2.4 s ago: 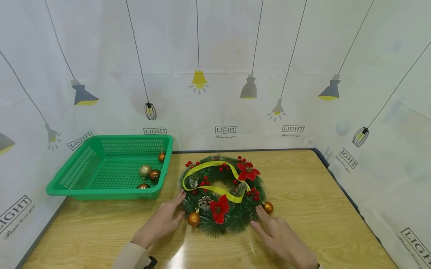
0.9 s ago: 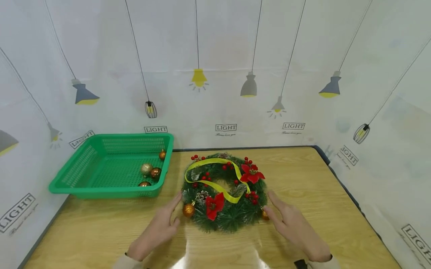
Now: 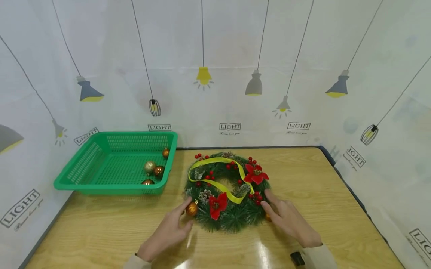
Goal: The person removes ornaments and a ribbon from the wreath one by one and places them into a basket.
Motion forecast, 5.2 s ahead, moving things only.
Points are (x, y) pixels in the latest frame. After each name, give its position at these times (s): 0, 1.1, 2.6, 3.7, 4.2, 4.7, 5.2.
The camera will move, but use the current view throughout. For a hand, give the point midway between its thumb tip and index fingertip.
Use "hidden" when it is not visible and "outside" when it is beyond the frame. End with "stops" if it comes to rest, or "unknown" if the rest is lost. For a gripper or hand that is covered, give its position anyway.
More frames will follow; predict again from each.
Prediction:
orange ball ornament: (192, 209) (186, 200) (188, 194) (156, 168) (133, 157) (121, 156) (117, 151)
orange ball ornament: (268, 217) (261, 229) (260, 232) stops
left hand: (194, 205) (194, 195) (192, 191) (163, 165) (141, 156) (128, 154) (124, 150)
right hand: (261, 193) (260, 207) stops

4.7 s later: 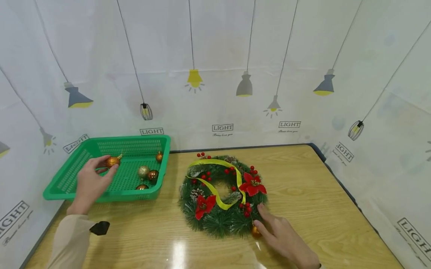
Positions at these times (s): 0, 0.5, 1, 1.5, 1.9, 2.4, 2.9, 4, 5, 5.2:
orange ball ornament: (113, 162) (109, 158) (111, 157) (132, 176) stops
orange ball ornament: (256, 232) (256, 232) (256, 232) (256, 232) (256, 232) (256, 232) (256, 232) (256, 232) (248, 236) (245, 237)
left hand: (120, 160) (116, 156) (119, 155) (120, 157) (130, 161) (152, 169) (172, 180) (188, 201) (188, 195) (188, 195)
right hand: (255, 209) (254, 209) (255, 209) (254, 209) (255, 209) (255, 209) (255, 209) (254, 209) (250, 216) (250, 216)

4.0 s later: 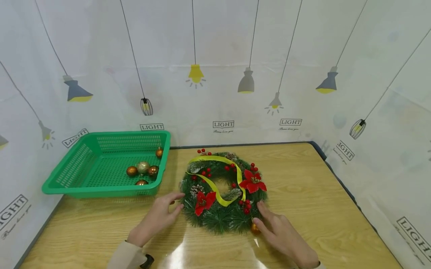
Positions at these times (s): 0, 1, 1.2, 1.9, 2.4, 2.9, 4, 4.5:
orange ball ornament: (255, 227) (247, 233) (245, 233) (240, 236) (238, 237) (237, 236) (236, 235) (229, 235)
yellow ribbon: (217, 158) (220, 156) (222, 157) (223, 157) stops
left hand: (187, 197) (187, 192) (187, 191) (187, 187) (186, 185) (186, 207) (189, 207) (189, 202)
right hand: (254, 206) (250, 213) (250, 213) (247, 217) (249, 216) (263, 179) (257, 178) (258, 180)

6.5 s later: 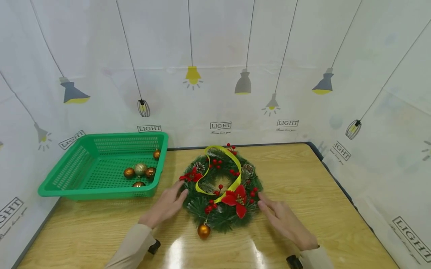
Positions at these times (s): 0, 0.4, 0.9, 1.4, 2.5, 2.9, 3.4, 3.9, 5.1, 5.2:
orange ball ornament: (204, 231) (199, 230) (196, 228) (196, 228) (190, 223) (186, 220) (184, 216) (182, 213) stops
yellow ribbon: (230, 154) (231, 154) (232, 155) (231, 155) (235, 155) (237, 156) (239, 157) stops
left hand: (189, 182) (188, 179) (185, 179) (187, 197) (189, 190) unknown
right hand: (258, 194) (256, 198) (258, 197) (257, 179) (256, 185) (256, 189) (255, 193) (255, 195) stops

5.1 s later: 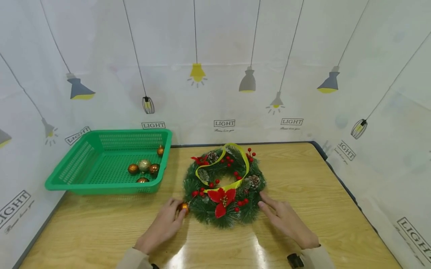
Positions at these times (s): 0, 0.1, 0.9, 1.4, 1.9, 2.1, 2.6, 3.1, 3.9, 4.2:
orange ball ornament: (184, 207) (184, 207) (182, 205) (184, 200) (181, 195) (179, 191) (169, 177) (150, 168) (125, 161) (122, 161)
left hand: (189, 201) (190, 203) (188, 203) (188, 198) (186, 193) (183, 190) (173, 176) (154, 166) (131, 158) (128, 158)

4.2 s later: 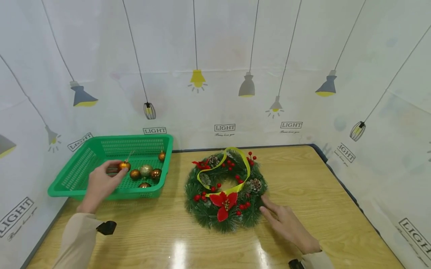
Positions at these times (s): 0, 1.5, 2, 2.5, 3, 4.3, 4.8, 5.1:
orange ball ornament: (125, 167) (135, 185) stops
yellow ribbon: (245, 159) (245, 159) (245, 159) (245, 159) (245, 159) (246, 162) (246, 160) (238, 154)
left hand: (131, 163) (134, 160) (167, 159) (190, 160) (209, 161) (216, 159) (210, 147) (203, 143)

